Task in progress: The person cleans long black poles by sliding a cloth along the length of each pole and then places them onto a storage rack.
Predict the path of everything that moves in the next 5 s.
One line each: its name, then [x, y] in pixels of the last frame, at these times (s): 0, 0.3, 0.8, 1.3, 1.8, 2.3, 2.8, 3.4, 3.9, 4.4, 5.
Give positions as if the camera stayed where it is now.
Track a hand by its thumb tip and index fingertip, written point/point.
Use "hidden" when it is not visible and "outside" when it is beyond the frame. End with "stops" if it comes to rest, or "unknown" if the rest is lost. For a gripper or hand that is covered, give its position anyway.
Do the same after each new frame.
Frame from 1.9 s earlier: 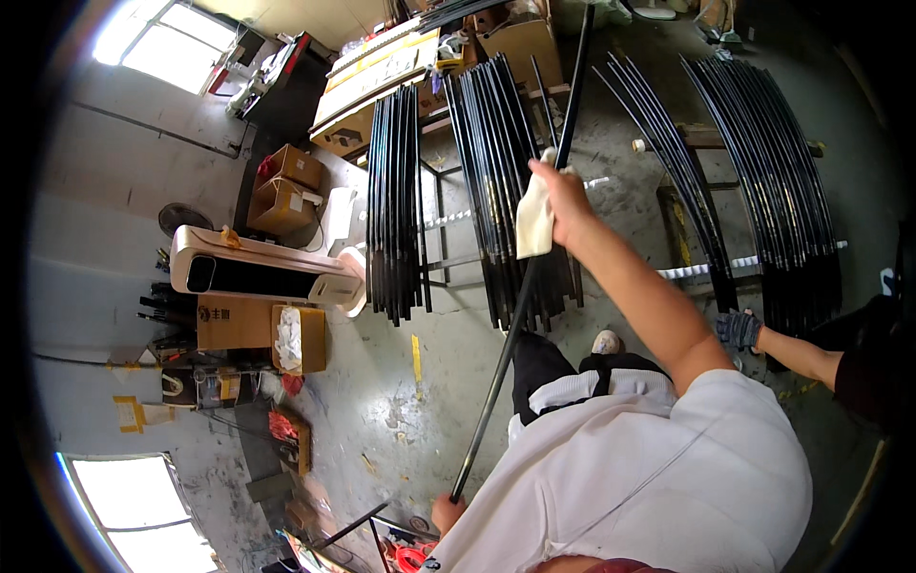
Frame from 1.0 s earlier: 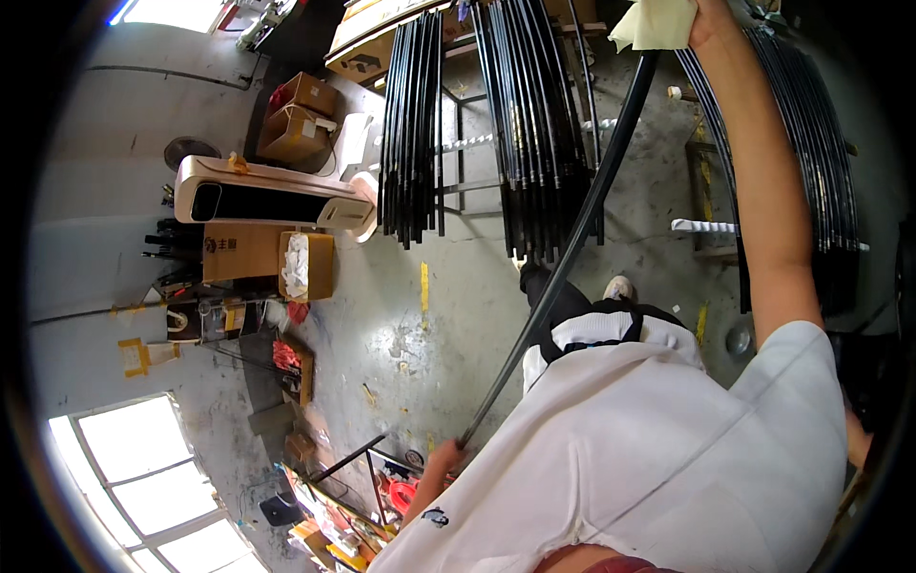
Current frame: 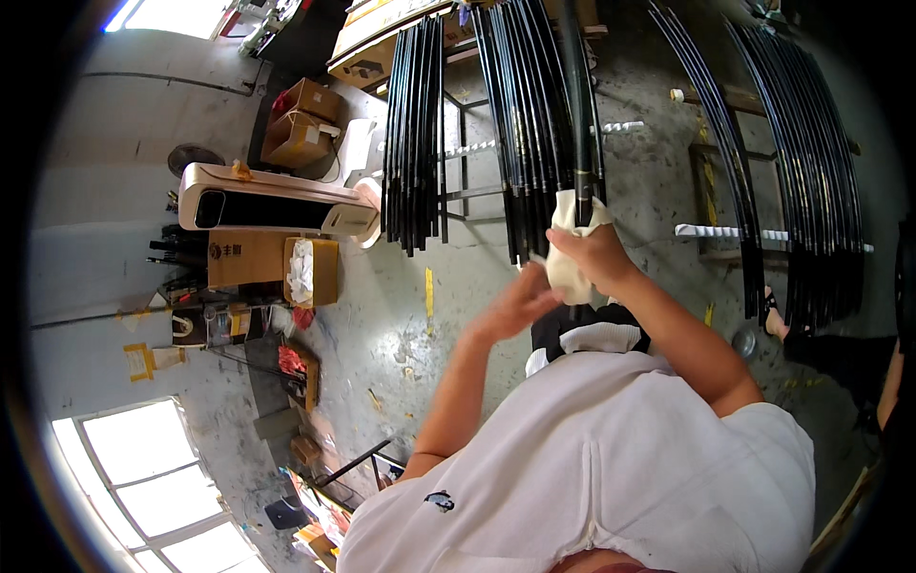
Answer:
cream wiping cloth: [572, 251] [560, 261] [619, 305] [673, 325] [664, 316] [647, 293] [625, 282] [554, 225] [536, 235] [673, 45] [655, 40]
long black pole: [580, 129] [409, 137] [427, 155] [494, 119] [491, 126] hidden hidden hidden hidden hidden hidden
long black pole: [442, 129] [442, 129] [442, 129] [442, 129] [442, 129] [442, 129] [421, 151] [445, 139] [564, 106] [642, 175] [606, 200]
left hand: [559, 291]/[552, 265] [528, 225]/[538, 226] [471, 215]/[464, 212] [549, 199]/[536, 189] [544, 191]/[528, 176] [462, 230]/[446, 222] [457, 228]/[451, 228] [522, 260]/[511, 253] [530, 333]/[514, 327] [450, 464]/[441, 464] [487, 413]/[475, 409]
right hand: [547, 233]/[554, 227] [533, 290]/[530, 262] [614, 304]/[617, 294] [668, 316]/[676, 300] [660, 306]/[666, 291] [641, 285]/[649, 272] [619, 273]/[627, 263] [567, 207]/[550, 214] [530, 177]/[534, 193] outside outside

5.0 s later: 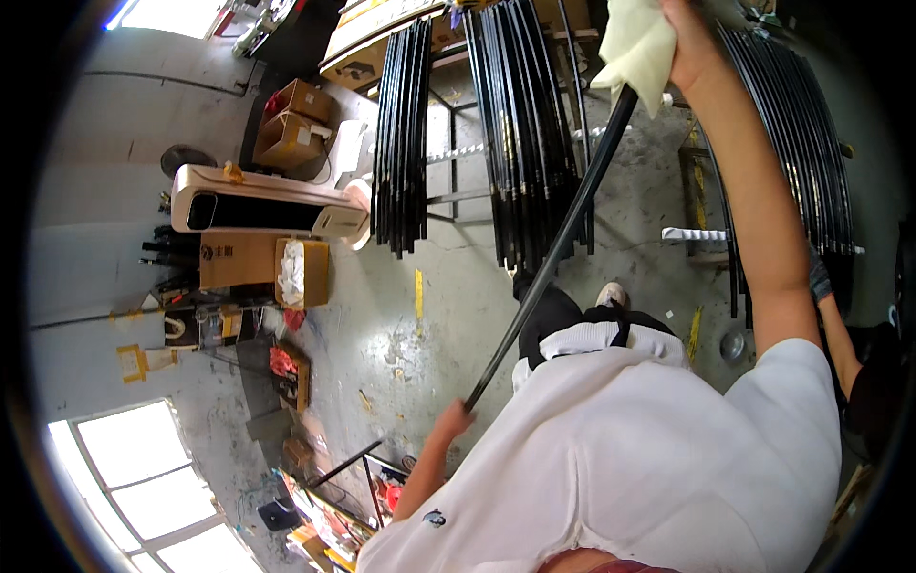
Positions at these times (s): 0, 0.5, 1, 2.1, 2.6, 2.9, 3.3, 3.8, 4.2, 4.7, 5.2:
cream wiping cloth: [637, 50] [547, 254] [575, 282] [668, 332] [662, 307] [657, 292] [623, 293] [608, 262] [478, 224] [563, 180] [714, 69]
long black pole: [575, 215] [555, 130] [444, 130] [493, 134] hidden hidden hidden hidden hidden hidden hidden
long black pole: hidden hidden hidden hidden hidden hidden [418, 168] [410, 164] [506, 130] [597, 152] [617, 237]
left hand: [475, 414]/[463, 410] [577, 295]/[557, 275] [515, 187]/[520, 194] [544, 208]/[530, 182] [539, 208]/[529, 185] [473, 226]/[454, 217] [423, 234]/[407, 230] [423, 234]/[414, 237] [514, 259]/[497, 245] [499, 363]/[486, 369] [413, 455]/[405, 457]
right hand: outside [528, 241]/[535, 239] [545, 289]/[556, 288] [668, 312]/[674, 308] [662, 289]/[666, 283] [653, 273]/[657, 267] [620, 274]/[628, 269] [611, 242]/[612, 245] [486, 234]/[487, 238] [590, 117]/[581, 151] [740, 10]/[730, 22]

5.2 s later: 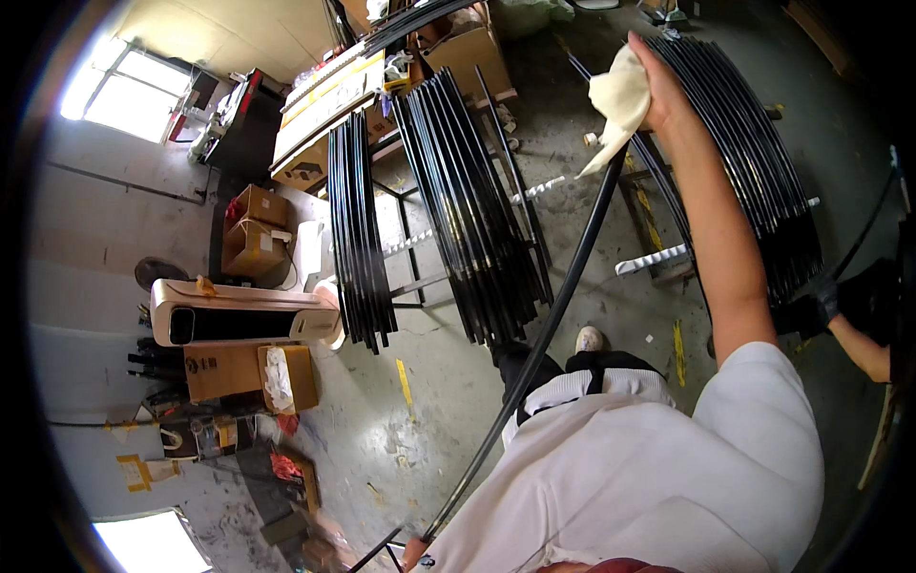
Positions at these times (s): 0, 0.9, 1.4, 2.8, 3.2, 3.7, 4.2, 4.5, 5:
cream wiping cloth: [618, 103] [503, 329] [533, 356] [562, 344] [552, 345] [543, 300] [490, 314] [577, 214] [623, 58]
long black pole: [564, 294] [487, 213] [393, 240] hidden hidden hidden hidden hidden hidden
long black pole: hidden hidden hidden hidden [377, 251] [371, 231] [548, 177] [560, 250] [541, 285]
left hand: [431, 533]/[424, 537] [542, 351]/[530, 329] [472, 293]/[479, 298] [421, 307]/[400, 300] [387, 320]/[383, 320] [409, 348]/[402, 349] [501, 361]/[487, 360] [442, 465]/[432, 469] [435, 511]/[430, 517]
right hand: [629, 33]/[623, 50] [493, 326]/[499, 321] [514, 362]/[512, 347] [553, 338]/[560, 330] [542, 339]/[551, 333] [552, 285]/[548, 290] [489, 257]/[498, 264] [577, 138]/[576, 158] outside

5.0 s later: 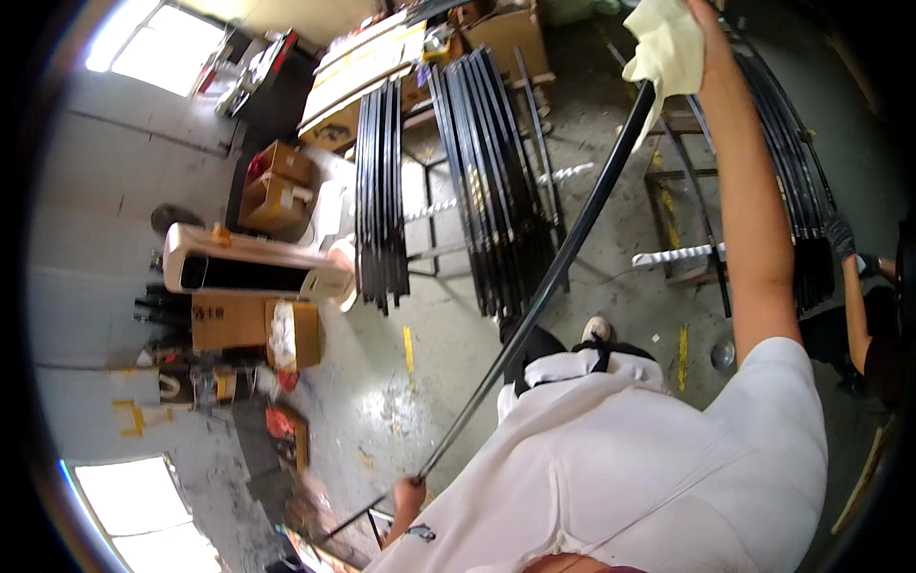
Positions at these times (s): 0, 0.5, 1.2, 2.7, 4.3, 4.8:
cream wiping cloth: [666, 54] [502, 191] [469, 251] [623, 326] [582, 311] [532, 286]
long black pole: [564, 258] [517, 238] [497, 240] [446, 211] hidden hidden
left hand: [424, 479]/[418, 485] [500, 338]/[490, 333] [498, 348]/[489, 352] [474, 286]/[463, 282] [409, 273]/[402, 267] [434, 287]/[428, 294]
right hand: outside [470, 138]/[473, 151] [431, 200]/[439, 194] [619, 297]/[617, 295] [576, 289]/[592, 286] [539, 264]/[537, 271]

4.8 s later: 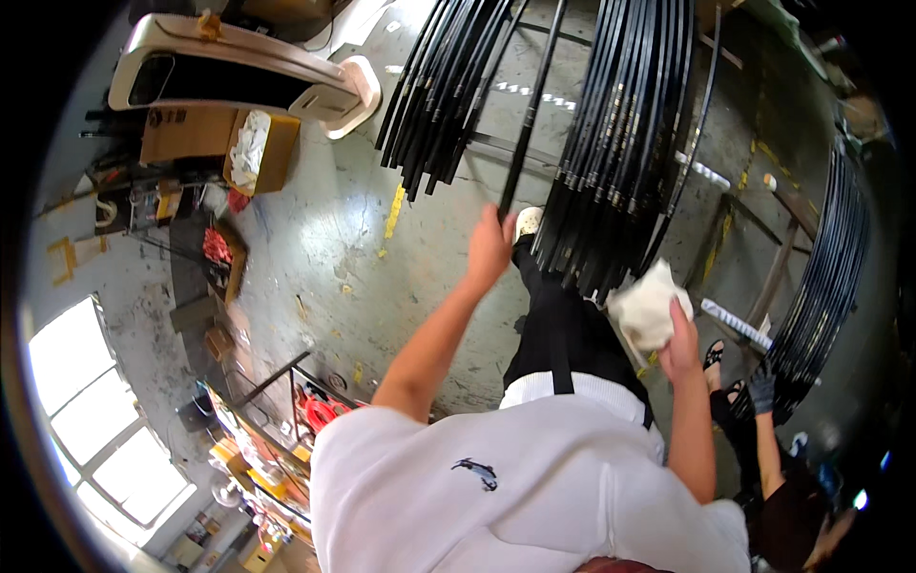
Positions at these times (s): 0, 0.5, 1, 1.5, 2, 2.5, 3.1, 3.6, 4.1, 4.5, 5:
cream wiping cloth: [647, 307] [598, 311] [844, 258] [878, 309] [689, 348] [620, 358] [660, 366] [603, 369] [601, 343] [601, 358] [583, 307]
long black pole: [535, 97] [720, 187] [731, 326] [730, 338] [752, 221] [663, 193] [572, 88] [570, 110] [563, 104] stops
left hand: [515, 215]/[500, 216] [581, 354]/[564, 337] [412, 431]/[403, 431] [465, 401]/[448, 394] [671, 371]/[675, 339] [682, 328]/[676, 324] [549, 214]/[533, 208] [543, 216]/[533, 192] [472, 165]/[472, 158] [465, 153]/[464, 153] [491, 193]/[482, 198]
right hand: [675, 298]/[656, 289] [635, 258]/[615, 266] [897, 232]/[880, 235] unknown

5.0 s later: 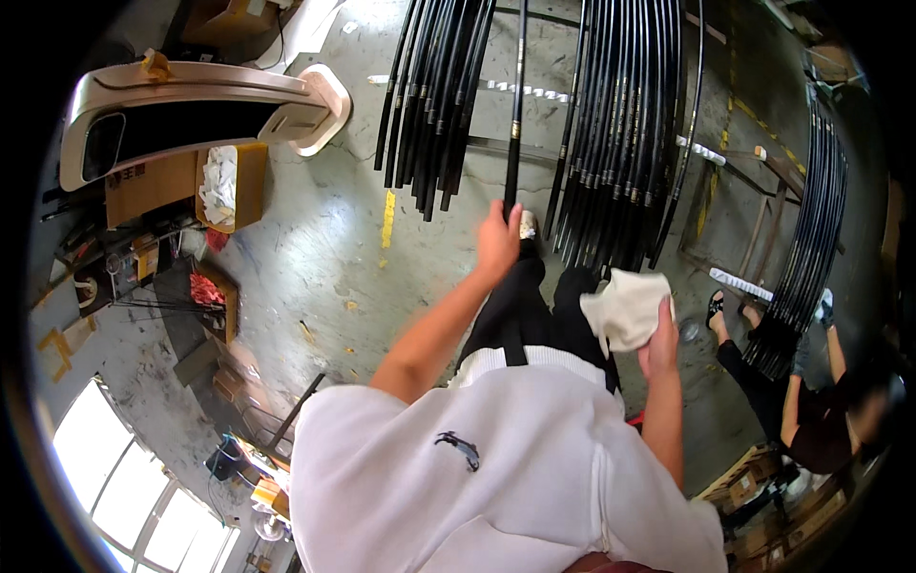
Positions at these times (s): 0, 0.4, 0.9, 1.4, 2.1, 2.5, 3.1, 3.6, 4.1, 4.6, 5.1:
cream wiping cloth: [625, 308] [557, 233] [776, 238] [887, 281] [633, 299] [629, 291] [649, 336] [647, 369] [648, 340] [639, 335] [635, 352]
long black pole: [518, 100] [704, 142] [697, 242] [685, 288] [735, 184] [650, 104] [591, 82] [580, 79] [573, 96] stops
long black pole: hidden hidden hidden hidden hidden hidden hidden hidden [479, 61] [489, 78] [490, 81]
left hand: [519, 207]/[507, 211] [564, 271]/[555, 243] [375, 322]/[367, 318] [310, 354]/[297, 351] [594, 319]/[595, 277] [683, 271]/[675, 248] [581, 190]/[566, 177] [575, 185]/[568, 162] [464, 172]/[451, 155] [467, 175]/[458, 171] [477, 167]/[472, 160]
right hand: [669, 297]/[647, 286] [594, 217]/[591, 206] [840, 224]/[820, 214] unknown

